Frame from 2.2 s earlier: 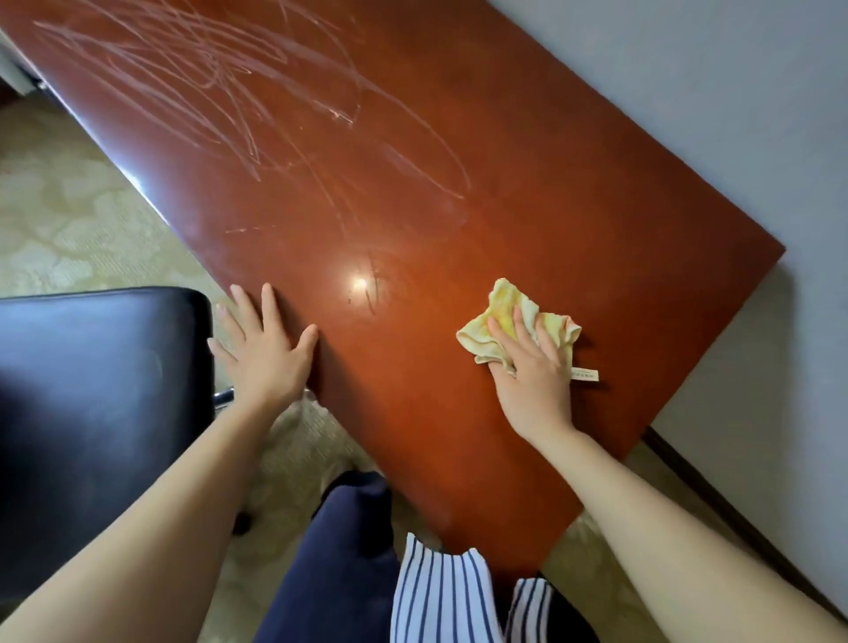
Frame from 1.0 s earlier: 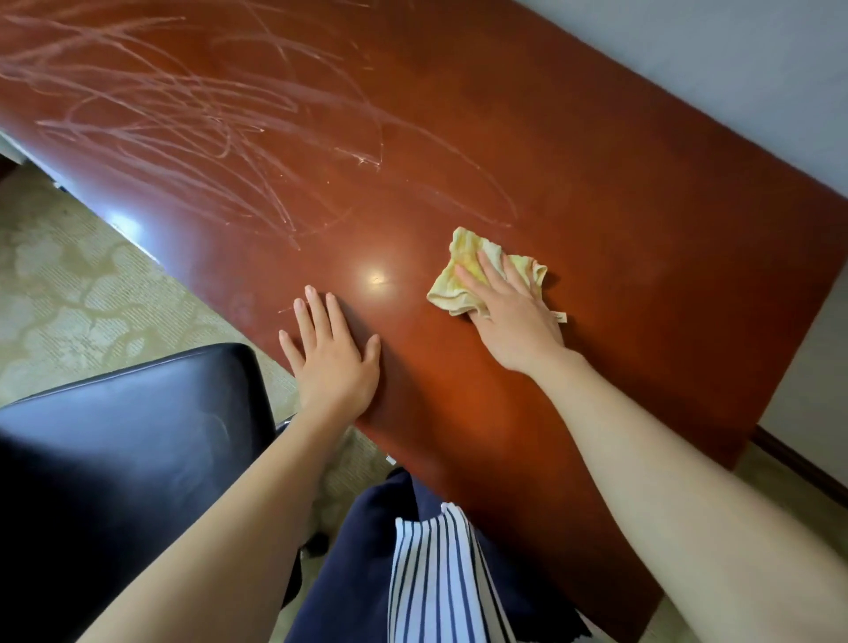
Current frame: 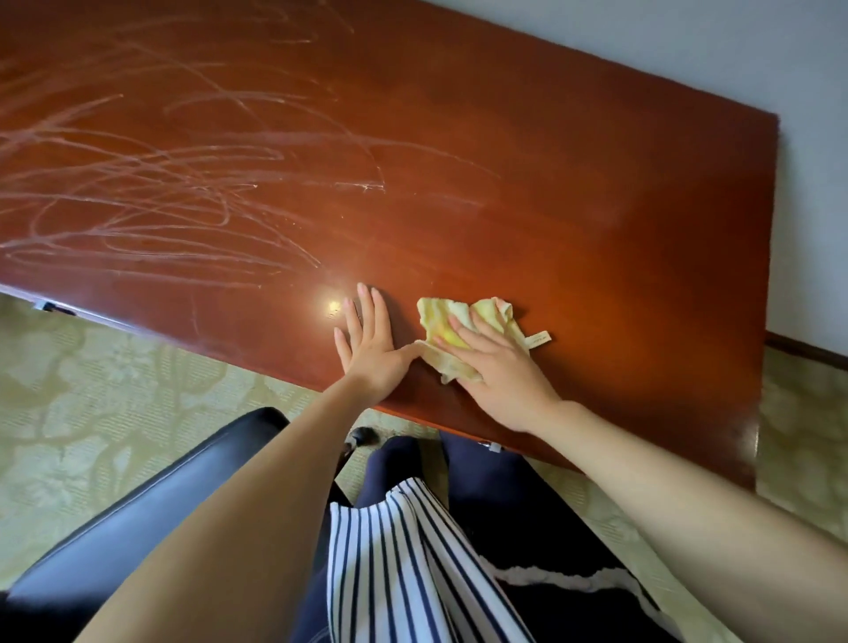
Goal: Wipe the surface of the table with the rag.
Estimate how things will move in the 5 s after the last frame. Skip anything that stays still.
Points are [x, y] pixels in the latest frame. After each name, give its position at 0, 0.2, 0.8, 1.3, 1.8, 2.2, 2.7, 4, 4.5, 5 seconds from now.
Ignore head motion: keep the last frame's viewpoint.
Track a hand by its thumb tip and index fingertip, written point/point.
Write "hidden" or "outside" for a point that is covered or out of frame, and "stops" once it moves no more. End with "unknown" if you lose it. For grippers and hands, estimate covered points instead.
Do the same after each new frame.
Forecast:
yellow rag: [469, 334] [472, 379] [595, 231] [600, 192] [458, 210] [567, 158] [576, 234] [629, 94] [592, 183] [596, 88]
left hand: [418, 339]/[373, 285] [409, 345]/[371, 286] [506, 312]/[480, 242] [529, 318]/[505, 234] [523, 322]/[503, 246] [524, 320]/[504, 236] [527, 319]/[505, 235] [557, 246]/[535, 160] [550, 257]/[540, 159] [553, 256]/[538, 157]
right hand: [452, 367]/[432, 335] [485, 412]/[442, 385] [590, 263]/[577, 221] [576, 211]/[568, 181] [464, 222]/[429, 206] [562, 173]/[548, 150] [574, 271]/[554, 234] [630, 119]/[616, 79] [584, 214]/[577, 176] [587, 103]/[579, 77]

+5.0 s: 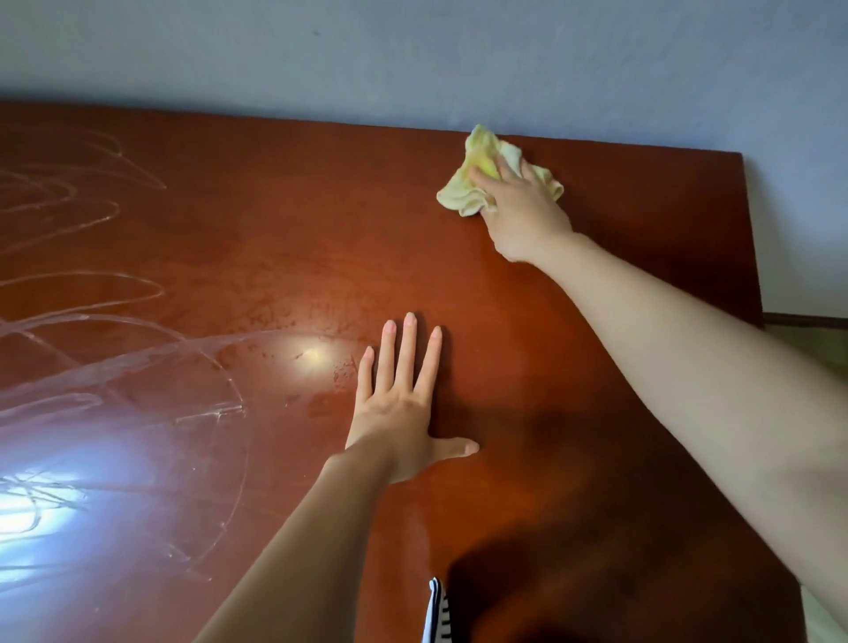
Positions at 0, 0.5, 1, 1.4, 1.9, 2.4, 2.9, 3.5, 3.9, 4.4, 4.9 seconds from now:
yellow rag: [494, 176] [437, 192] [366, 317] [315, 468] outside outside outside [323, 638] outside outside outside
left hand: [483, 438]/[430, 322] [478, 433]/[434, 319] [458, 531]/[416, 447] outside/[277, 596] outside outside outside outside outside outside outside
right hand: [487, 200]/[470, 164] [413, 224]/[397, 187] [359, 350]/[330, 312] [314, 511]/[277, 466] outside outside outside [376, 636]/outside outside outside outside

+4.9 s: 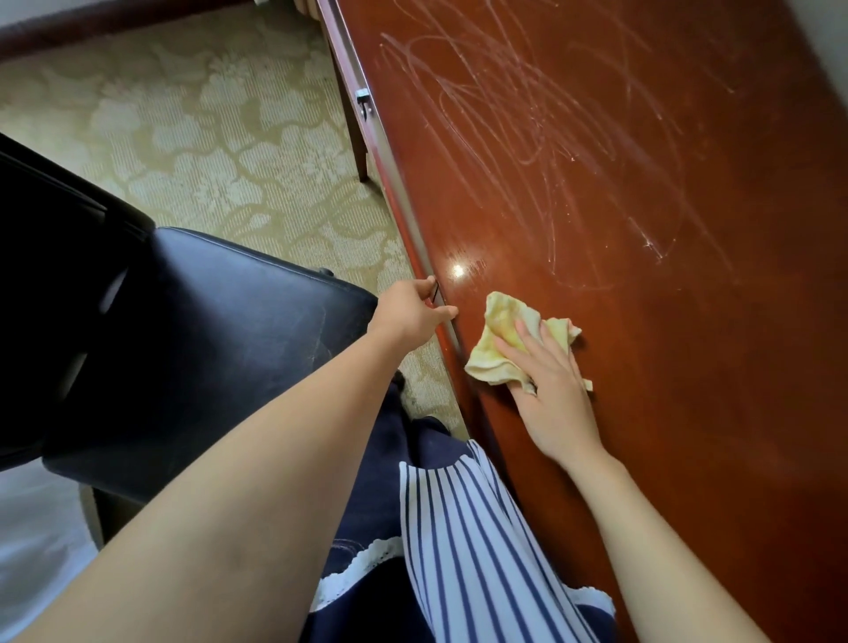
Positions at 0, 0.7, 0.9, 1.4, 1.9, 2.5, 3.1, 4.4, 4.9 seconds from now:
yellow rag: [519, 342] [460, 217] [495, 239] [685, 301] [527, 291] [505, 349] [751, 286] [537, 293] [634, 297]
left hand: [455, 305]/[426, 274] [452, 305]/[425, 273] [453, 306]/[427, 275] [502, 265]/[425, 276] [475, 242]/[422, 274] [467, 243]/[418, 275] stops
right hand: [506, 371]/[489, 327] [441, 236]/[426, 212] [479, 262]/[467, 231] [655, 310]/[671, 279] [490, 315]/[487, 277] [535, 329]/[562, 311] [739, 282]/[749, 270] [503, 310]/[502, 272] [617, 306]/[616, 267]

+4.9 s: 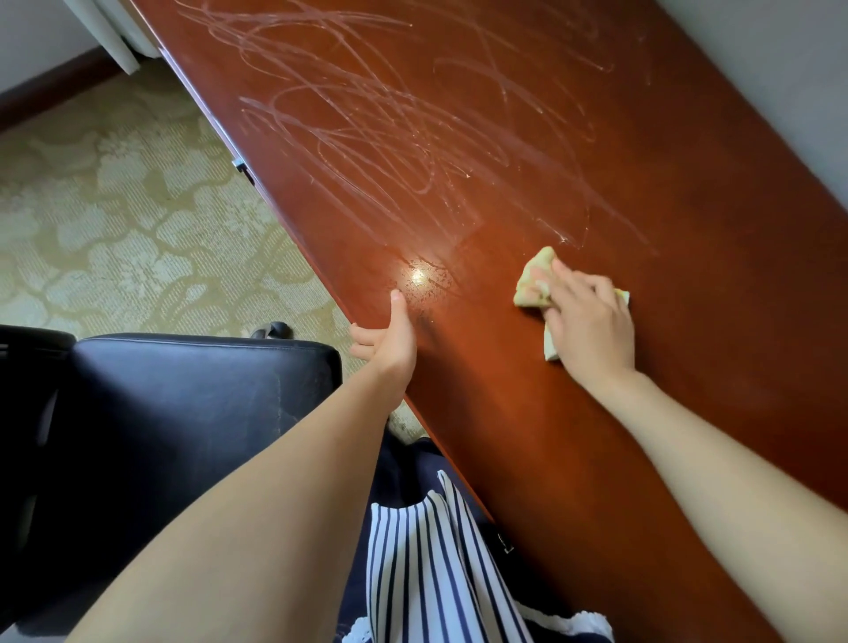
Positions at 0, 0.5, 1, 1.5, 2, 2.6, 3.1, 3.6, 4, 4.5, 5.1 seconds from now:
yellow rag: [563, 296] [480, 271] [607, 331] [665, 237] [589, 309] [740, 230] [592, 273] [748, 170] [635, 154] [594, 257] [704, 121]
left hand: [386, 290]/[352, 329] [388, 289]/[348, 331] [458, 310]/[406, 266] [515, 282]/[510, 234] [515, 281]/[511, 233] [516, 281]/[516, 231] [514, 280]/[514, 232] stops
right hand: [550, 308]/[538, 270] [453, 288]/[438, 252] [588, 347]/[570, 305] [632, 227]/[641, 197] [572, 321]/[549, 299] [727, 217]/[737, 204] [582, 288]/[563, 260] [745, 170]/[746, 150] [627, 155]/[618, 126] [600, 264]/[576, 240] [699, 110]/[699, 94]

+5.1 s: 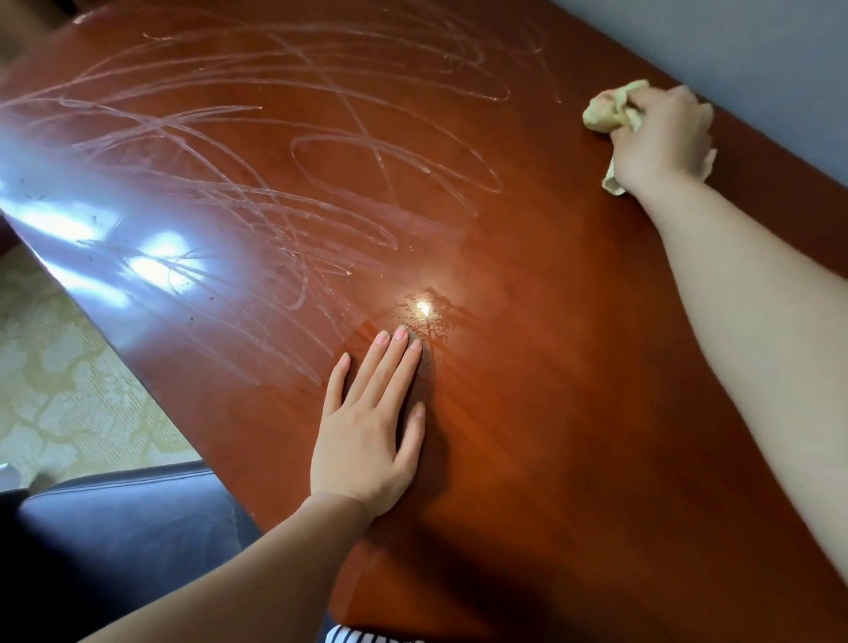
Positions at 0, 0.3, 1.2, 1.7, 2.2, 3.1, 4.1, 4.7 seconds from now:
yellow rag: [640, 130] [494, 154] [517, 243] [407, 230] [443, 344] [301, 470] [351, 486] [406, 249]
left hand: [418, 395]/[414, 333] [413, 394]/[412, 334] [413, 394]/[412, 334] [409, 393]/[408, 333] [425, 408]/[421, 346] [282, 509]/[222, 468] [280, 514]/[175, 414] [284, 524]/[173, 394]
right hand: [628, 119]/[625, 98] [457, 163]/[458, 134] [512, 248]/[489, 215] [385, 249]/[375, 213] [441, 362]/[426, 310] [318, 490]/[261, 480] [356, 507]/[321, 468] [402, 257]/[385, 224]

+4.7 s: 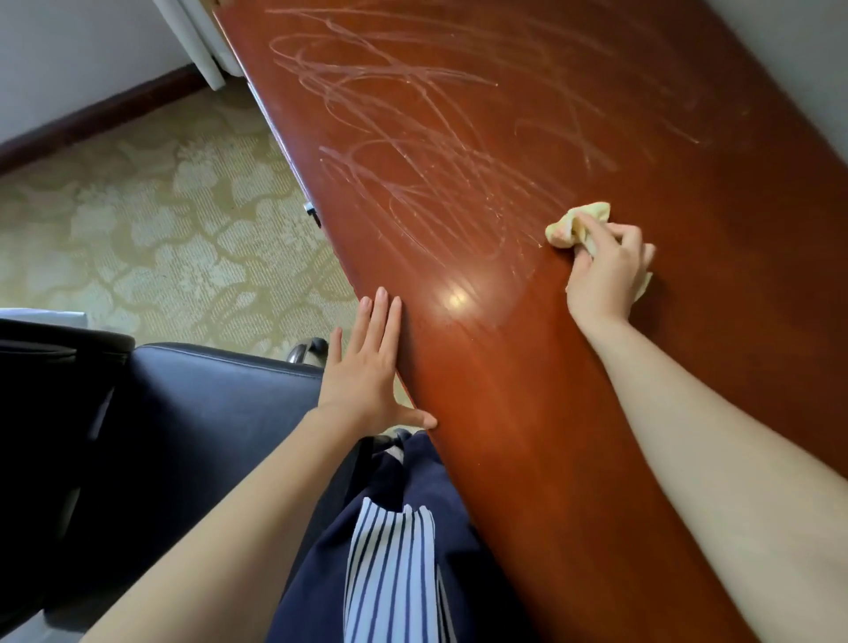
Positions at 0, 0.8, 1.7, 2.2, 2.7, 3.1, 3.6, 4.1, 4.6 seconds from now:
yellow rag: [594, 241] [460, 356] [558, 413] [577, 379] [579, 363] [580, 305] [378, 249] [431, 261] [528, 240]
left hand: [441, 422]/[391, 294] [442, 421]/[392, 293] [448, 345]/[416, 279] [464, 326]/[459, 259] [470, 280]/[467, 213] [446, 188]/[471, 135] [339, 142]/[389, 114] [331, 132]/[383, 101] [360, 184]/[423, 127]
right hand: [588, 247]/[582, 216] [453, 375]/[429, 338] [545, 427]/[557, 389] [557, 388]/[572, 356] [558, 364]/[580, 337] [563, 297]/[591, 281] [359, 254]/[387, 236] [426, 271]/[455, 245] [518, 236]/[546, 223]

